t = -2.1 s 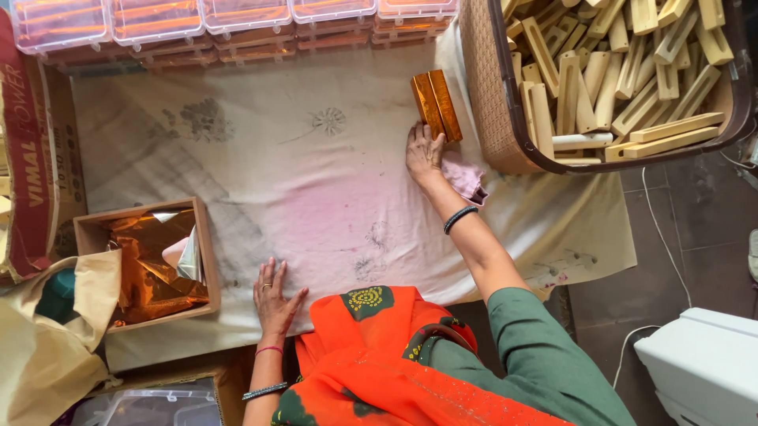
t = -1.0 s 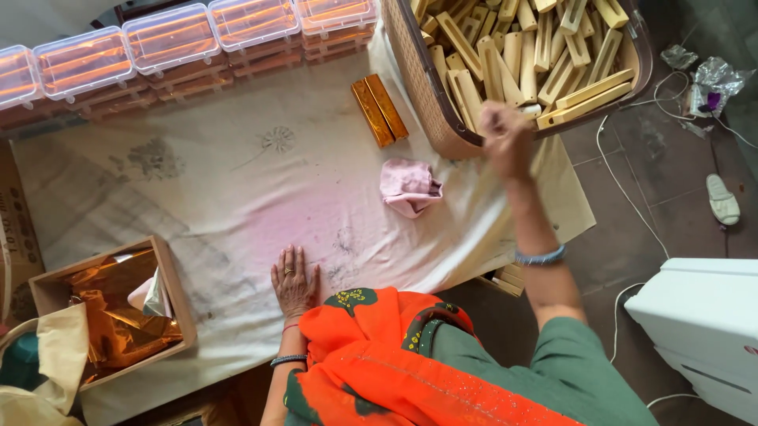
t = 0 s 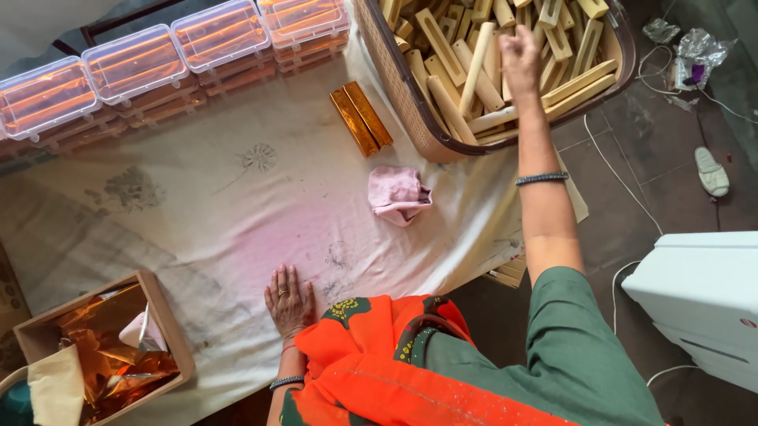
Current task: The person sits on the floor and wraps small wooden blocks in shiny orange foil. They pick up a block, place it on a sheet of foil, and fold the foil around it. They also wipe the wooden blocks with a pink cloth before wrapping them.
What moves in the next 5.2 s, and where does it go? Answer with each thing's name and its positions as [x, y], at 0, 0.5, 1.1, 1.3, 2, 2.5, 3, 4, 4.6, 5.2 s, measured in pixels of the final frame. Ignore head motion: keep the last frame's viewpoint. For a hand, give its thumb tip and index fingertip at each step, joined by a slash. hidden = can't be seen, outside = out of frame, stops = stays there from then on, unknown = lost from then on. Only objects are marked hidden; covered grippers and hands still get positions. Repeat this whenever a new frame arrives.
pink cloth: [397, 194] [397, 194] [397, 194] [397, 194] [397, 194] [397, 194] [397, 194] [263, 260] [278, 272] [237, 322]
slotted wooden block: hidden hidden hidden hidden [466, 64] [333, 202] [270, 278] [280, 277] [275, 268] [266, 260]
slotted wooden block: hidden hidden hidden hidden hidden hidden [258, 280] [166, 334] stops
left hand: [308, 283]/[291, 265] [308, 284]/[292, 266] [306, 284]/[290, 266] [305, 284]/[289, 267] [315, 293]/[297, 276] [309, 264]/[310, 248] [264, 277]/[270, 268] [266, 270]/[284, 269] [269, 272]/[285, 271] [250, 269]/[270, 268]
right hand: [503, 37]/[516, 22] [540, 56]/[544, 37] [522, 60]/[537, 41] [511, 51]/[518, 33] [473, 91]/[481, 67] [361, 227]/[352, 209] [308, 240]/[304, 235] [284, 261]/[272, 251] [297, 273]/[278, 257] [262, 314]/[250, 295]

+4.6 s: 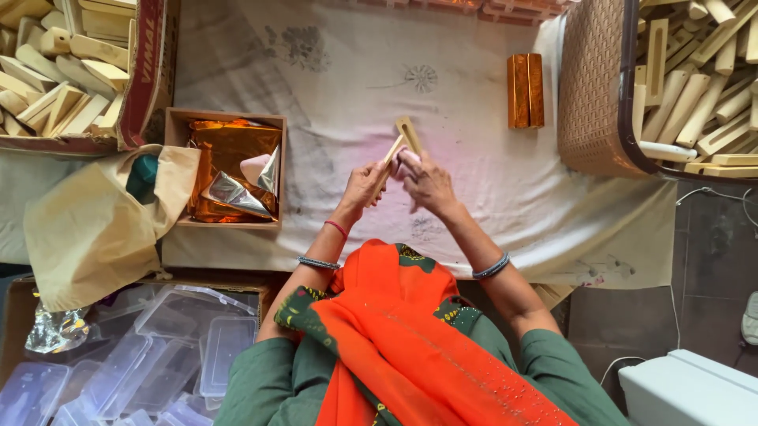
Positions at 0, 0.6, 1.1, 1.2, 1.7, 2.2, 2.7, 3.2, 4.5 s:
pink cloth: [407, 164] [373, 183] [382, 168] [371, 191] [393, 166] [376, 177] [378, 152] [380, 170] [397, 201]
slotted wooden block: [387, 162] [385, 150] [385, 150] [374, 159] [380, 167] [376, 144] [387, 133] [380, 138] [353, 151]
left hand: [383, 162]/[391, 171] [366, 150]/[385, 159] [361, 150]/[387, 156] [352, 150]/[382, 154] [376, 152]/[381, 172] [359, 145]/[378, 154] [361, 147]/[389, 159] [371, 155]/[379, 151] [360, 161]/[346, 140]
right hand: [408, 178]/[401, 153] [374, 193]/[373, 170] [378, 174]/[384, 159] [375, 201]/[370, 182] [395, 174]/[389, 156] [382, 188]/[379, 170] [384, 162]/[385, 138] [384, 184]/[382, 164] [419, 191]/[412, 176]

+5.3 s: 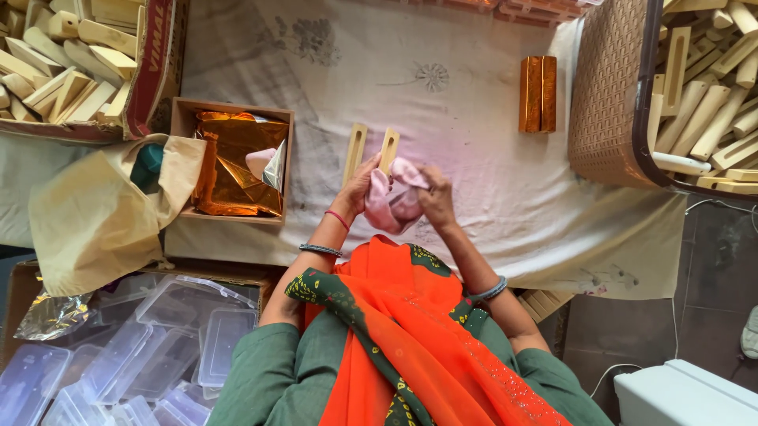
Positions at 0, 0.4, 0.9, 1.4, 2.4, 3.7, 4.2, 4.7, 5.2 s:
pink cloth: [393, 198] [401, 183] [402, 187] [399, 188] [385, 205] [415, 184] [394, 190] [474, 185] [489, 192]
slotted wooden block: [387, 155] [384, 182] [393, 179] [388, 186] [396, 152] [370, 157] [350, 161] [404, 173] [437, 196]
left hand: [378, 153]/[391, 160] [388, 161]/[400, 170] [397, 162]/[411, 158] [393, 162]/[405, 169] [391, 152]/[401, 149] [364, 138]/[375, 146] [359, 159]/[358, 153] [414, 197]/[397, 168] [428, 213]/[425, 187]
right hand: [412, 182]/[409, 169] [411, 171]/[402, 146] [413, 183]/[407, 167] [408, 184]/[405, 171] [385, 212]/[386, 203] [443, 178]/[439, 165] [415, 180]/[420, 163] [528, 150]/[520, 149] [554, 175]/[552, 161]

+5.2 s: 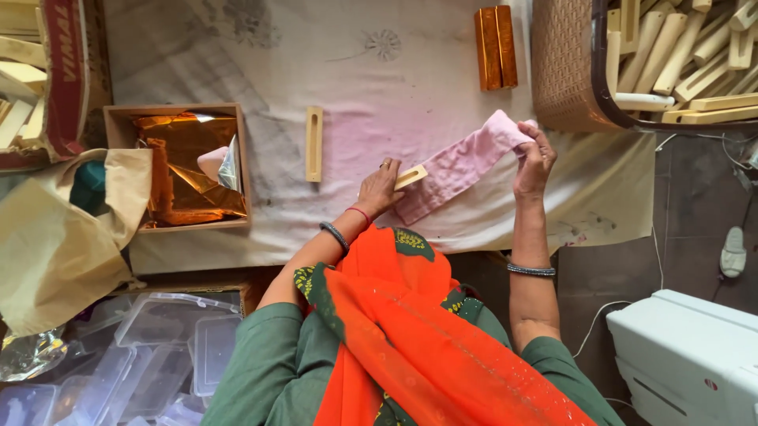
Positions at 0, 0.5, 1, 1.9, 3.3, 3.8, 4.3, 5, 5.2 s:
pink cloth: [462, 166] [471, 164] [444, 177] [446, 171] [425, 167] [422, 160] [385, 144] [388, 163] [381, 168]
slotted wooden block: [407, 179] [389, 154] [380, 167] [379, 176] [369, 153] [365, 150] [369, 154] [379, 152] [379, 143]
left hand: [404, 194]/[397, 168] [385, 169]/[382, 162] [380, 151]/[384, 161] [378, 168]/[383, 171] [358, 150]/[373, 145] [349, 145]/[366, 144] [357, 145]/[374, 154] [365, 151]/[380, 162] [364, 144]/[377, 146]
right hand: [525, 140]/[521, 125] [541, 119]/[556, 99] [428, 218]/[415, 196] [485, 142]/[490, 141] [434, 174]/[436, 160] [422, 169]/[435, 148] [388, 153]/[378, 141] [376, 169]/[381, 160] [372, 172]/[377, 161]

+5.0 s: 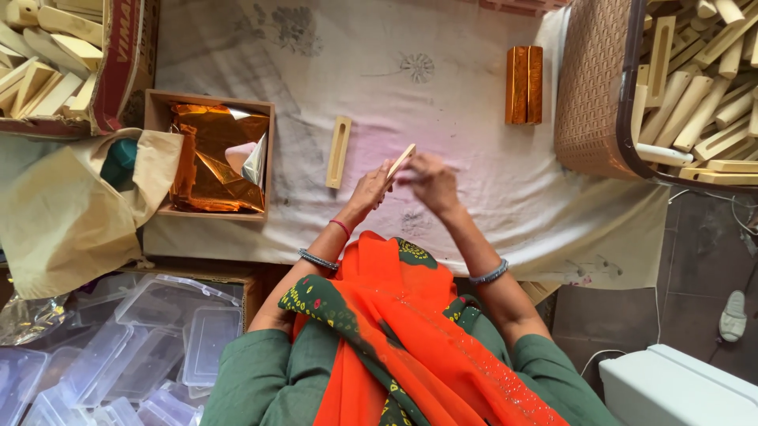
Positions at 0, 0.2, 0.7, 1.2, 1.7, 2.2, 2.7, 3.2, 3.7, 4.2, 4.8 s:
pink cloth: [409, 175] [401, 178] [393, 161] [380, 183] [410, 136] [425, 145] [405, 122] [399, 133] [393, 154] [401, 154] [412, 128]
slotted wooden block: [399, 163] [401, 155] [407, 145] [385, 151] [393, 168] [399, 183] [403, 151] [408, 116] [380, 124] [386, 121] [390, 132]
left hand: [387, 160]/[398, 174] [387, 154]/[397, 158] [373, 148]/[394, 173] [361, 144]/[389, 154] [390, 149]/[398, 164] [405, 171]/[410, 177] [379, 135]/[402, 154] [382, 140]/[394, 174] [368, 135]/[393, 137] [363, 141]/[387, 159] [382, 153]/[384, 133]
right hand: [396, 180]/[402, 171] [392, 182]/[398, 172] [400, 173]/[395, 159] [383, 199]/[380, 178] [410, 147]/[420, 132] [424, 153]/[434, 142] [404, 134]/[421, 117] [397, 145]/[408, 125] [388, 170]/[394, 165] [401, 160]/[406, 145] [407, 124]/[409, 130]

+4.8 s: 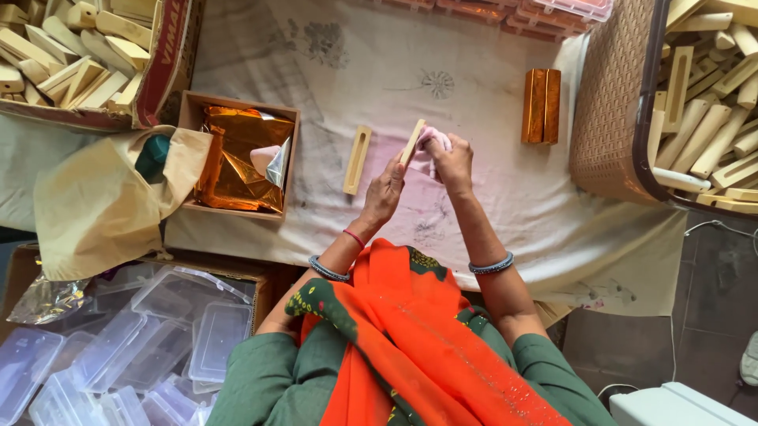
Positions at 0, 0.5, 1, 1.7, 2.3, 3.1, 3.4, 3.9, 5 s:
pink cloth: [431, 144] [407, 200] [431, 141] [438, 192] [409, 125] [404, 185] [402, 156] [416, 124] [379, 172]
slotted wooden block: [356, 160] [356, 160] [356, 160] [356, 160] [356, 160] [356, 160] [356, 160] [356, 160] [404, 155]
slotted wooden block: [410, 147] [400, 151] [409, 161] [408, 168] [406, 161] [416, 138] [422, 141] [412, 158] [422, 140]
left hand: [401, 165]/[404, 147] [387, 157]/[398, 169] [396, 153]/[420, 170] [393, 164]/[414, 171] [383, 166]/[407, 168] [383, 160]/[405, 170] [398, 174]/[402, 179] [403, 170]/[406, 181] [378, 174]/[393, 171]
right hand: [426, 141]/[428, 146] [406, 195]/[408, 192] [424, 148]/[436, 131] [437, 201]/[440, 191] [410, 136]/[417, 114] [413, 189]/[408, 175] [410, 171]/[402, 155] [420, 134]/[423, 111] [388, 186]/[383, 162]

